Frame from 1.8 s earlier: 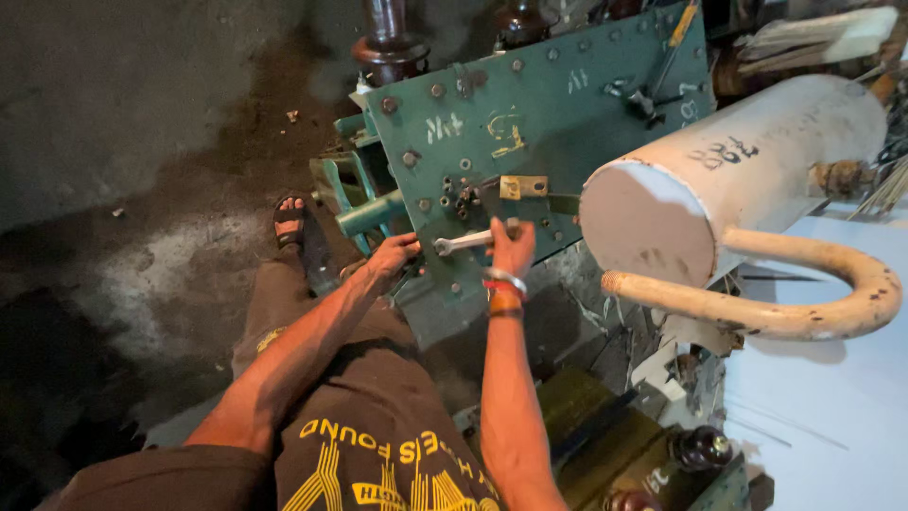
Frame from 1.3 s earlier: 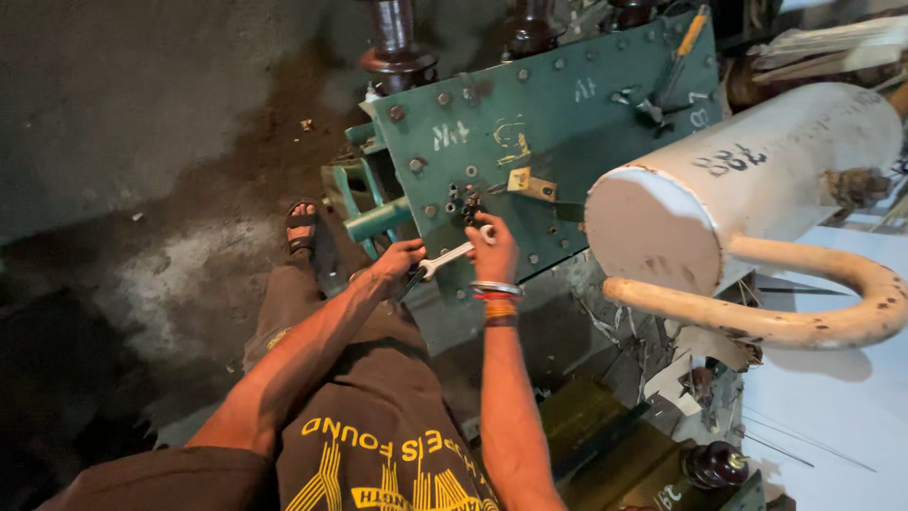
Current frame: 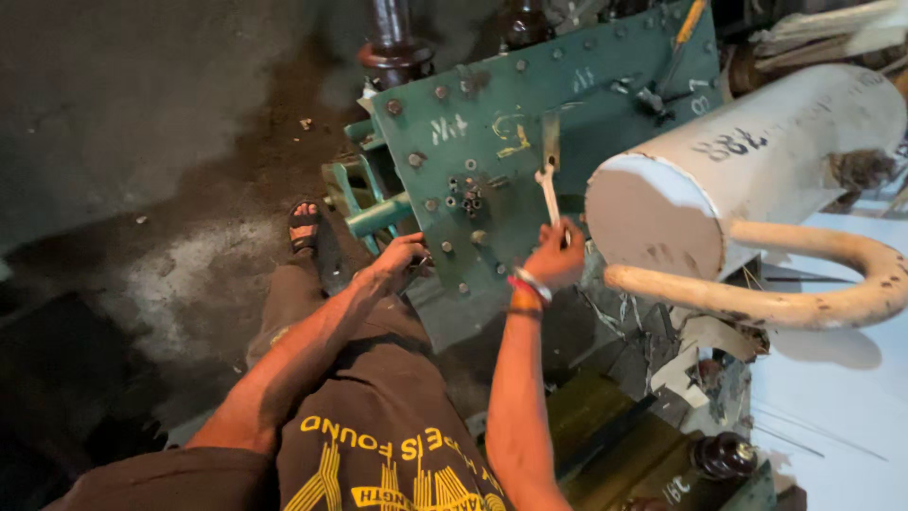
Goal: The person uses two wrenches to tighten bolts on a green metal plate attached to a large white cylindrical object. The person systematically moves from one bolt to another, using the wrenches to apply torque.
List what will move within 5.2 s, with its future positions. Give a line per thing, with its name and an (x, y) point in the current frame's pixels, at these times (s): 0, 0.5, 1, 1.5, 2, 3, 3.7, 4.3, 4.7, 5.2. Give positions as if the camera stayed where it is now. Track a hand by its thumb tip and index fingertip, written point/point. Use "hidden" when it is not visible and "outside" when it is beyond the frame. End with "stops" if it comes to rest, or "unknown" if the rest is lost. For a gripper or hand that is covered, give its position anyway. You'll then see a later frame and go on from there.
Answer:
silver open-ended wrench: (552, 206) (474, 275) (445, 282) (433, 209) (465, 270) (470, 225) (476, 262) (473, 258) (469, 262) (432, 285)
silver open-ended wrench: (417, 268) (415, 273) (410, 277) (412, 287) (411, 285) (410, 287) hidden hidden hidden hidden
left hand: (426, 253)/(439, 242) (429, 253)/(440, 245) (428, 253)/(438, 246) (428, 253)/(437, 244) (431, 252)/(441, 243) (440, 250)/(442, 234) (452, 253)/(447, 234) (452, 248)/(446, 232) stops
right hand: (558, 220)/(558, 220) (493, 284)/(492, 284) (430, 332)/(427, 299) (421, 155)/(431, 159) (466, 293)/(487, 270) (493, 165)/(502, 163) (509, 252)/(510, 263) (483, 262)/(495, 271) (474, 271)/(483, 287) (425, 312)/(417, 314)

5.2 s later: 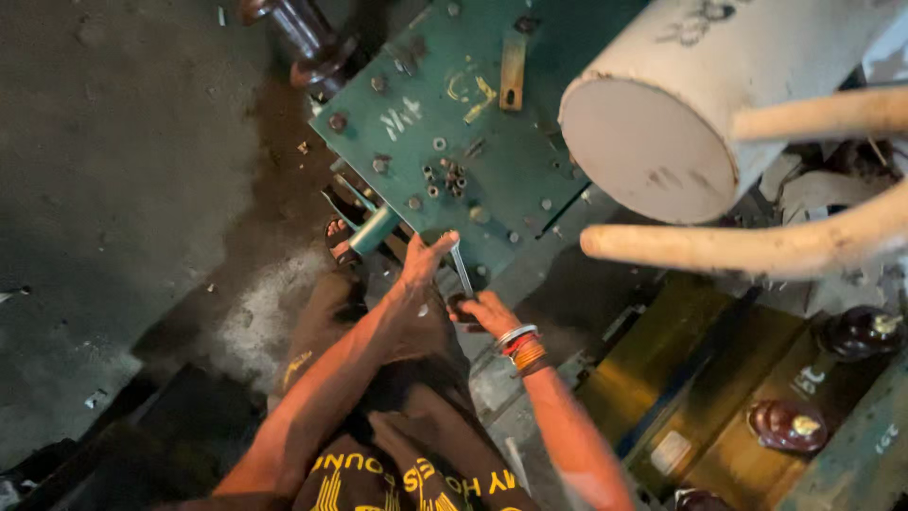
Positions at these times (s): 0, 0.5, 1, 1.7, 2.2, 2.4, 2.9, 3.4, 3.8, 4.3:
silver open-ended wrench: (463, 273) (461, 259) (450, 272) (456, 272) (469, 290) (466, 276) (442, 274) (446, 270) (439, 261) (458, 262)
left hand: (455, 234)/(449, 222) (450, 224)/(446, 212) (455, 229)/(452, 220) (459, 239)/(460, 242) (430, 268)/(442, 236) (430, 261)/(436, 244) (430, 260)/(438, 251) (432, 266)/(436, 254) (437, 270)/(444, 258) (430, 263)/(441, 247)
right hand: (465, 302)/(460, 305) (468, 293)/(455, 300) (440, 304)/(435, 306) (440, 286)/(442, 298) (469, 306)/(467, 303) (473, 286)/(462, 303) (440, 277)/(429, 298) (446, 273)/(441, 301) (438, 258)/(423, 286) (461, 270)/(464, 301)

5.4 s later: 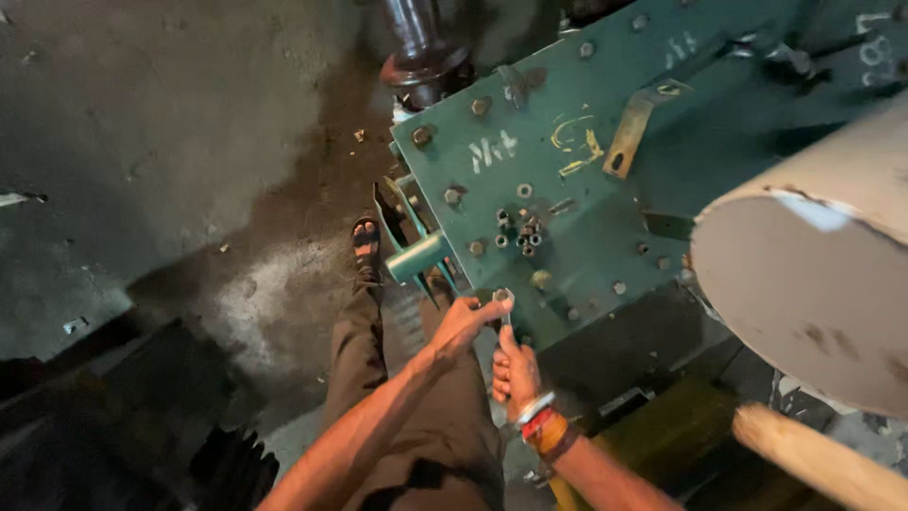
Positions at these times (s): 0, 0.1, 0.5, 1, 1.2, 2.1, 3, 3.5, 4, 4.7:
silver open-ended wrench: (506, 324) (507, 329) (493, 329) (509, 329) (506, 302) (492, 311) (504, 295) (487, 316) (503, 306) (479, 306)
silver open-ended wrench: hidden hidden hidden hidden (414, 295) (380, 273) (399, 266) (395, 285) (382, 282) (383, 285)
left hand: (505, 309)/(501, 316) (505, 310)/(503, 316) (505, 296)/(497, 308) (442, 294)/(452, 263) (440, 282)/(454, 257) (434, 263)/(444, 258) (442, 259)/(452, 258) (444, 270)/(446, 273) (437, 262)/(440, 263) (443, 260)/(443, 270)
right hand: (509, 331)/(513, 369) (510, 333)/(516, 371) (495, 330)/(482, 354) (520, 349)/(513, 353) (519, 321)/(513, 323) (500, 321)/(497, 318) (517, 307)/(516, 304) (493, 327)/(492, 327) (510, 315)/(514, 312) (472, 324)/(486, 315)

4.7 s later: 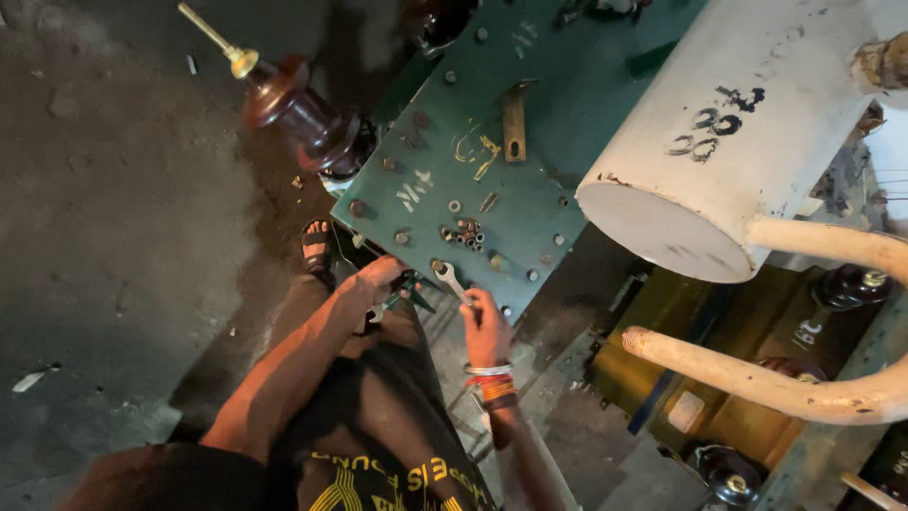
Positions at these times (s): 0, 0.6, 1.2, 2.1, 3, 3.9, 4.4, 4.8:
silver open-ended wrench: (460, 291) (464, 286) (469, 320) (475, 289) (426, 243) (463, 294) stops
silver open-ended wrench: (389, 301) (390, 300) (392, 306) (387, 302) (392, 307) (381, 297) (342, 302) (353, 307)
left hand: (421, 261)/(425, 267) (419, 257)/(424, 262) (417, 266)/(420, 262) (418, 268)/(418, 262) (418, 266)/(423, 262) (398, 290)/(396, 290) (320, 333)/(332, 309) (367, 314)/(369, 294)
right hand: (461, 305)/(468, 294) (470, 301)/(474, 285) (475, 317)/(472, 313) (477, 303)/(477, 282) (393, 211)/(410, 202) (475, 315)/(469, 319) stops

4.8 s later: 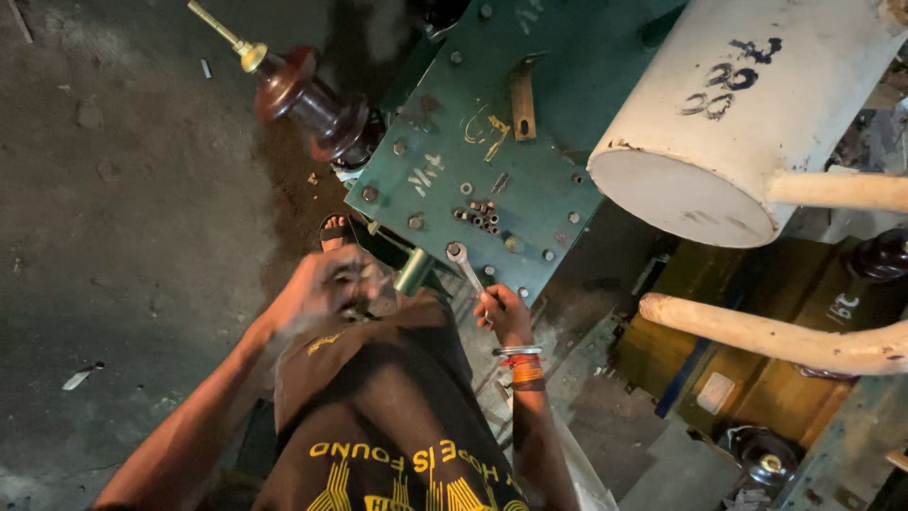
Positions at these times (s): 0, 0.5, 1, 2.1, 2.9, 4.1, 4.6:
silver open-ended wrench: (355, 288) (396, 276) (390, 275) (416, 312) (401, 289) (410, 303) (410, 291)
left hand: (369, 295)/(370, 275) (408, 259)/(419, 262) (392, 273)/(391, 235) (421, 323)/(429, 313) (426, 256)/(433, 257) stops
right hand: (484, 295)/(481, 298) (488, 288)/(485, 290) (485, 295)/(482, 297) (484, 303)/(469, 305) (470, 296)/(487, 281) (360, 231)/(386, 213) (483, 280)/(491, 283)

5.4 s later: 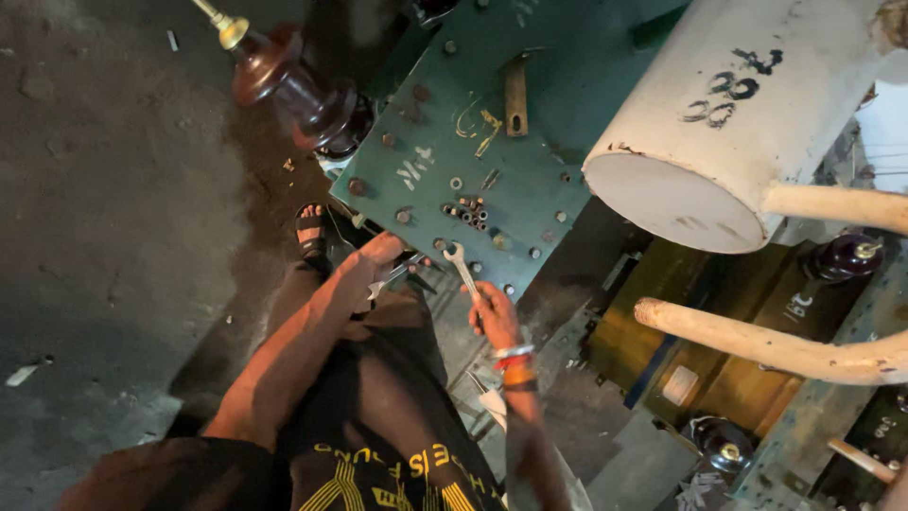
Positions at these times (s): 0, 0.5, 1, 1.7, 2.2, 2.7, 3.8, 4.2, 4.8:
silver open-ended wrench: (467, 277) (474, 260) (450, 278) (477, 281) (445, 278) (452, 251) (435, 109) (523, 176) (468, 264)
bunch of loose metal nuts: (467, 212) (467, 212) (467, 212) (467, 212) (467, 212) (467, 212) (532, 189) (500, 208) (516, 204)
left hand: (420, 242)/(428, 243) (422, 249)/(432, 247) (416, 254)/(425, 252) (417, 248)/(429, 247) (416, 253)/(427, 249) (421, 238)/(422, 243) (424, 229)/(427, 214) (423, 224)/(420, 219) (413, 253)/(421, 252)
right hand: (473, 293)/(464, 290) (491, 264)/(485, 270) (452, 296)/(446, 318) (483, 286)/(478, 289) (448, 279)/(443, 296) (444, 262)/(437, 268) (464, 132)/(443, 85) (527, 199)/(531, 169) (472, 264)/(468, 279)

